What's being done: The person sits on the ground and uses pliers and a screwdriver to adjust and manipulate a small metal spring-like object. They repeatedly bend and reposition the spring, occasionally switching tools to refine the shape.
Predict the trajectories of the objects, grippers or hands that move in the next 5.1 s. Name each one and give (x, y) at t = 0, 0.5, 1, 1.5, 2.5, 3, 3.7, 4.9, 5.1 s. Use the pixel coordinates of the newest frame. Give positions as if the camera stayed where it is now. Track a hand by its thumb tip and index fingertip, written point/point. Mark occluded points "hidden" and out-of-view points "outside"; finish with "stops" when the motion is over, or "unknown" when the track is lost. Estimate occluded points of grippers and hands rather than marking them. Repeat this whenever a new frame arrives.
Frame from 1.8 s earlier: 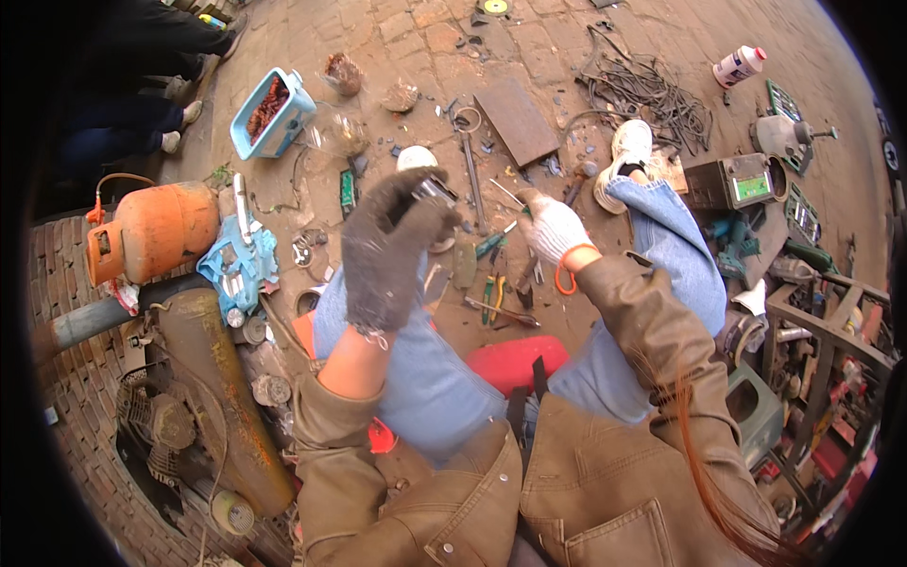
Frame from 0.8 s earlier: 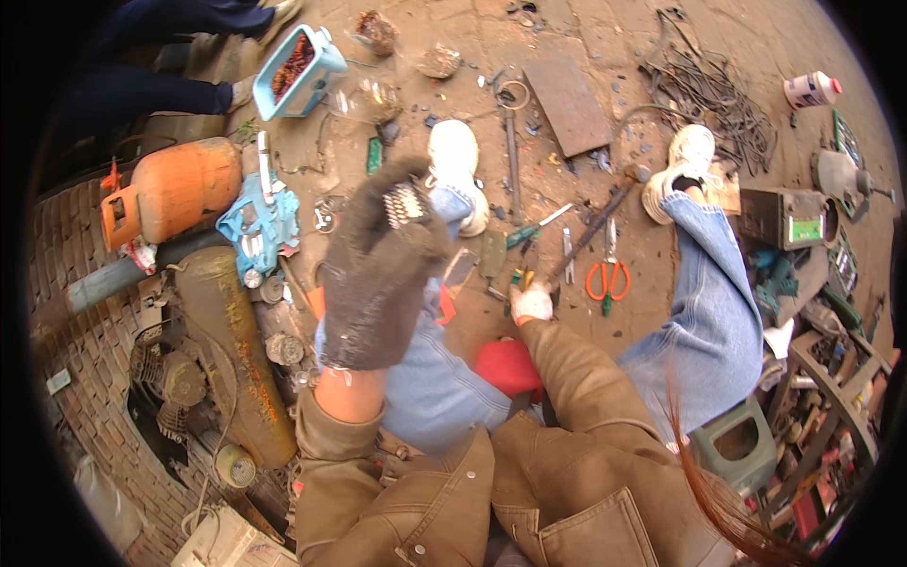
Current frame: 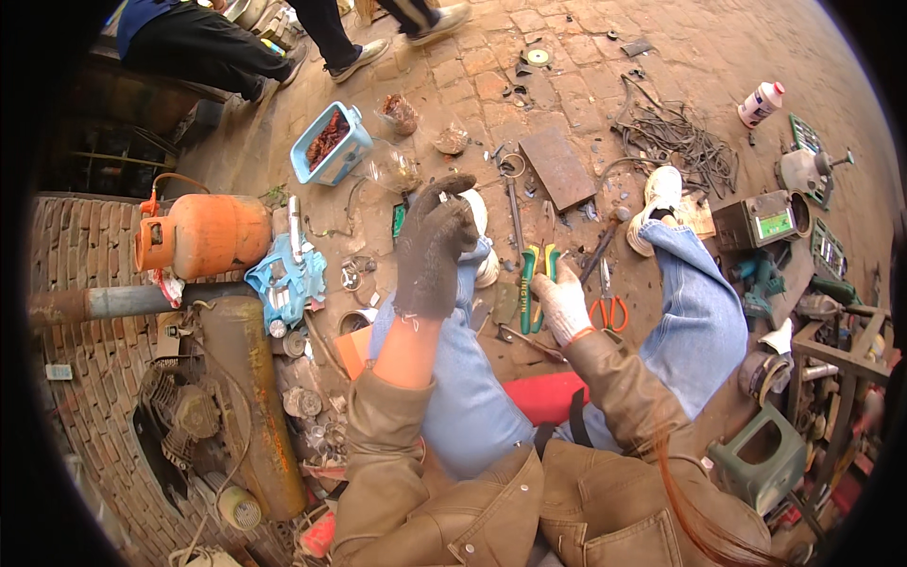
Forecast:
small black ribbed connector with metal pins: (451, 198) (444, 208) (460, 201) (461, 199) (467, 203) (473, 202) (487, 209) stops
green and yellow pliers: (540, 262) (535, 370) (577, 338) (567, 350) (577, 345) (536, 405) (574, 376) stops
left hand: (457, 208)/(470, 184) (430, 220)/(461, 182) (453, 208)/(483, 188) (460, 207)/(480, 192) (451, 216)/(495, 171) (462, 213)/(491, 184) (489, 222)/(513, 200) stops
right hand: (537, 281)/(535, 271) (522, 332)/(510, 298) (528, 327)/(514, 300) (530, 321)/(517, 296) (539, 291)/(537, 265) (525, 312)/(516, 318) (524, 309)/(527, 306) (526, 304)/(527, 308) (526, 306)/(527, 316)

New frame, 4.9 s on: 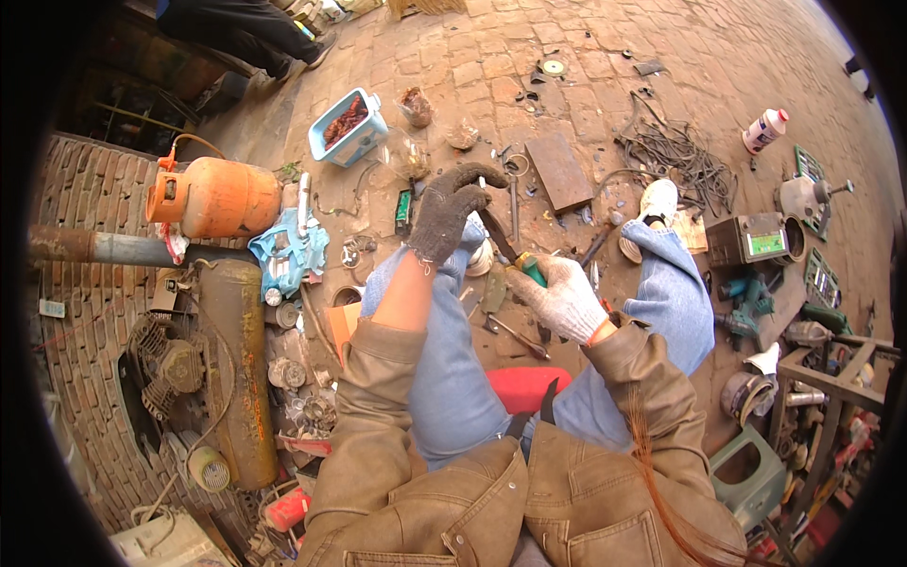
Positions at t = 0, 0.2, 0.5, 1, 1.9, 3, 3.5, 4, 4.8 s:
small black ribbed connector with metal pins: (480, 184) (483, 186) (482, 185) (470, 206) (460, 203) (464, 194) (462, 199) (466, 203) (468, 210)
green and yellow pliers: (520, 262) (519, 264) (522, 265) (519, 279) (506, 287) stops
left hand: (480, 195)/(500, 184) (483, 197)/(501, 182) (460, 162)/(507, 177) (453, 158)/(490, 189) (443, 148)/(460, 201) (457, 157)/(464, 180) (457, 160)/(467, 178) (468, 163)/(472, 180) (468, 175)/(472, 174)
right hand: (509, 275)/(511, 282) (509, 277)/(510, 290) (517, 269)/(510, 291) (521, 280)/(532, 305) (498, 308)/(496, 317) (500, 304)/(503, 311) (501, 313)/(497, 312) (493, 307)/(504, 314) (494, 305)/(485, 321)

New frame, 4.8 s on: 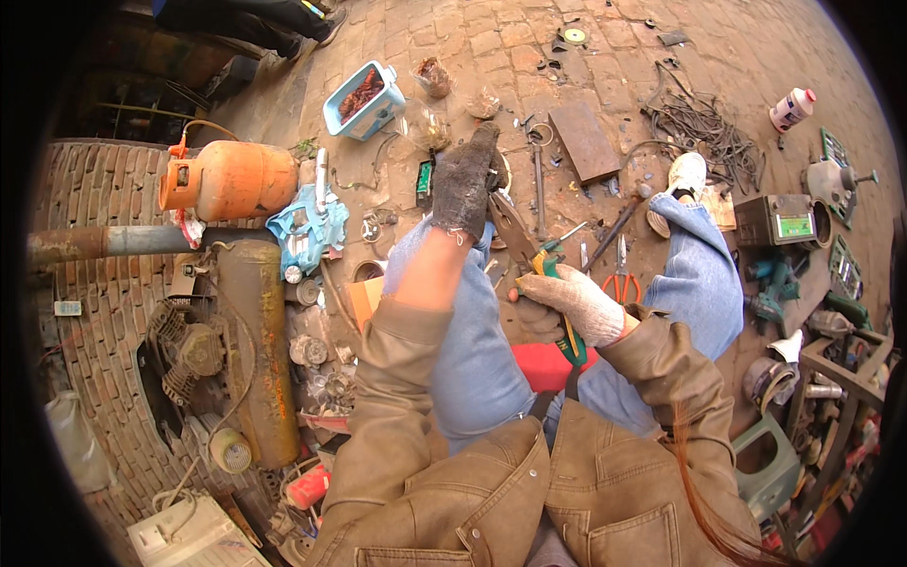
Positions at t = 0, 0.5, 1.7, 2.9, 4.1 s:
small black ribbed connector with metal pins: (492, 180) (461, 174) (433, 191) (439, 176) hidden
green and yellow pliers: (536, 259) (512, 260) (491, 273) (479, 275) (555, 236)
left hand: (491, 144)/(496, 143) (436, 118)/(461, 129) (384, 152)/(419, 191) (403, 184)/(434, 198) (533, 155)/(569, 171)
right hand: (521, 280)/(511, 297) (504, 284)/(497, 299) (491, 298)/(504, 272) (460, 302)/(479, 325) (534, 260)/(524, 237)

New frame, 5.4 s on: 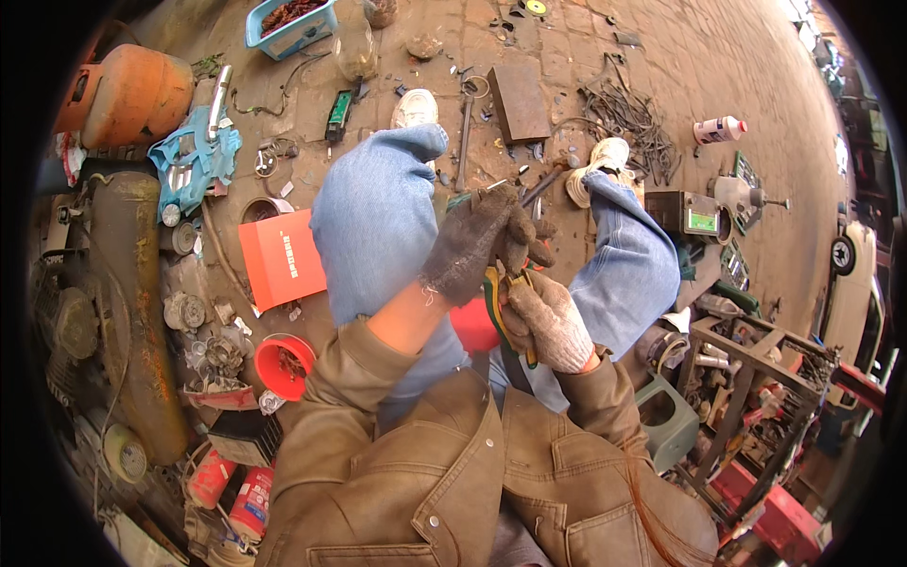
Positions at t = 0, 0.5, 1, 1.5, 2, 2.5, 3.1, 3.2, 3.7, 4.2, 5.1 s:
small black ribbed connector with metal pins: hidden hidden hidden hidden hidden hidden hidden hidden (514, 171) (498, 217) (490, 230)
green and yellow pliers: (503, 279) (524, 290) (521, 265) (506, 265) (486, 246) (517, 246) (516, 266) (514, 265) (530, 244) (519, 296) (518, 308)
left hand: (503, 191)/(519, 230) (516, 204)/(536, 238) (508, 185)/(532, 212) (496, 189)/(515, 211) (455, 172)/(486, 191) (492, 247)/(491, 251) (515, 180)/(502, 167) (508, 181)/(498, 167) (516, 144)/(525, 150) (502, 175)/(513, 198) (505, 185)/(512, 211)
right hand: (507, 294)/(505, 299) (534, 280)/(513, 286) (530, 243)/(529, 255) (514, 255)/(514, 259) (511, 255)/(492, 259) (508, 266)/(498, 285) (510, 273)/(506, 282) (510, 275)/(510, 285) (524, 267)/(522, 262) (520, 324)/(509, 325) (514, 340)/(507, 324)

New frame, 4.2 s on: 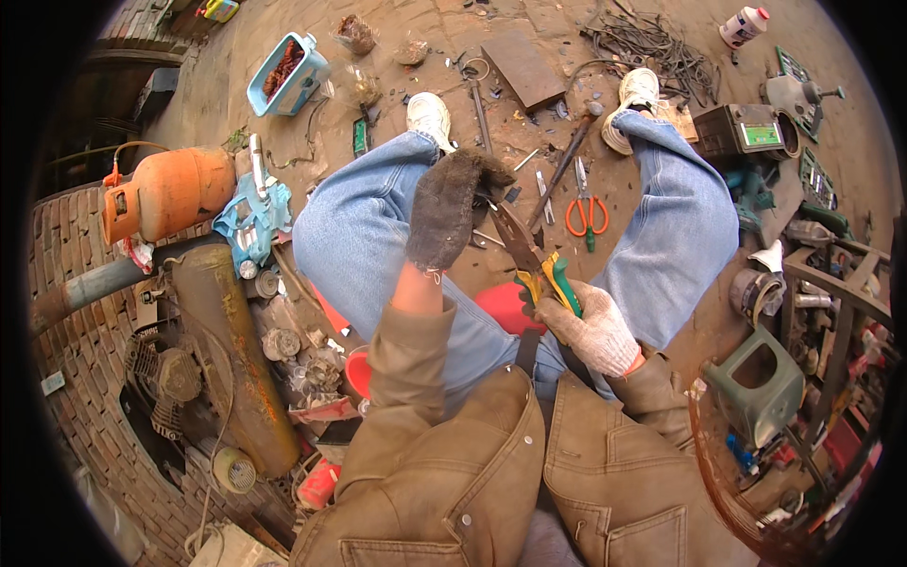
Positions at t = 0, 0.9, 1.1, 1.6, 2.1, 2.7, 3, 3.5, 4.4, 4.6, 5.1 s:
small black ribbed connector with metal pins: (483, 200) (471, 216) (465, 218) (414, 187) (369, 162) (404, 181) (417, 173) (427, 195) (415, 196) (385, 167) (353, 94)
green and yellow pliers: (539, 272) (536, 286) (533, 283) (523, 283) (524, 343) (524, 290) (527, 285) (531, 278) (525, 242) (498, 197) (471, 114)
left hand: (466, 158)/(498, 175) (461, 169)/(493, 190) (454, 168)/(491, 185) (443, 173)/(458, 219) (334, 134)/(383, 159) (366, 149)/(433, 171) (375, 149)/(443, 157) (400, 163)/(455, 173) (441, 182)/(437, 175) (406, 149)/(399, 142) (374, 73)/(369, 74)
right hand: (541, 302)/(537, 305) (532, 322)/(532, 305) (535, 314)/(543, 292) (526, 314)/(539, 282) (511, 373)/(503, 353) (521, 322)/(527, 292) (521, 312)/(527, 289) (520, 307)/(532, 279) (524, 269)/(518, 237) (505, 215)/(497, 173) (485, 131)/(495, 112)

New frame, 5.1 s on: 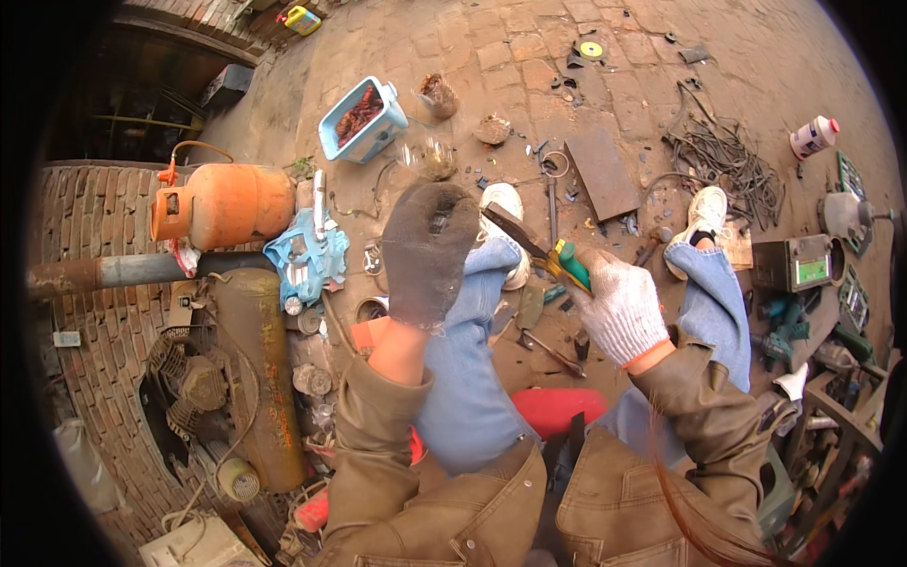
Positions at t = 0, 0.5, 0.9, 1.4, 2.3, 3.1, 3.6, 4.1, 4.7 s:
small black ribbed connector with metal pins: (441, 221) hidden hidden hidden hidden hidden hidden (419, 225) (495, 459)
green and yellow pliers: (554, 258) (565, 251) (553, 257) (617, 285) (647, 267) (638, 276) (644, 276) (595, 282) (580, 489)
clear plastic jar of brass pieces: (429, 159) (429, 159) (429, 159) (429, 159) (427, 153) (532, 194) (530, 217) stops
left hand: (467, 205)/(460, 200) (462, 211)/(467, 207) (433, 211)/(446, 210) (409, 152)/(409, 157) (436, 158)/(433, 157) (524, 234)/(526, 228) (557, 257)/(552, 256) (407, 239)/(438, 198) (500, 485)/(506, 421)
right hand: (564, 281)/(577, 260) (565, 283)/(574, 274) (557, 287)/(567, 282) (618, 306)/(623, 313) (638, 281)/(639, 301) (631, 296)/(635, 306) (639, 292)/(635, 302) (590, 314)/(584, 321) (566, 519)/(559, 492)

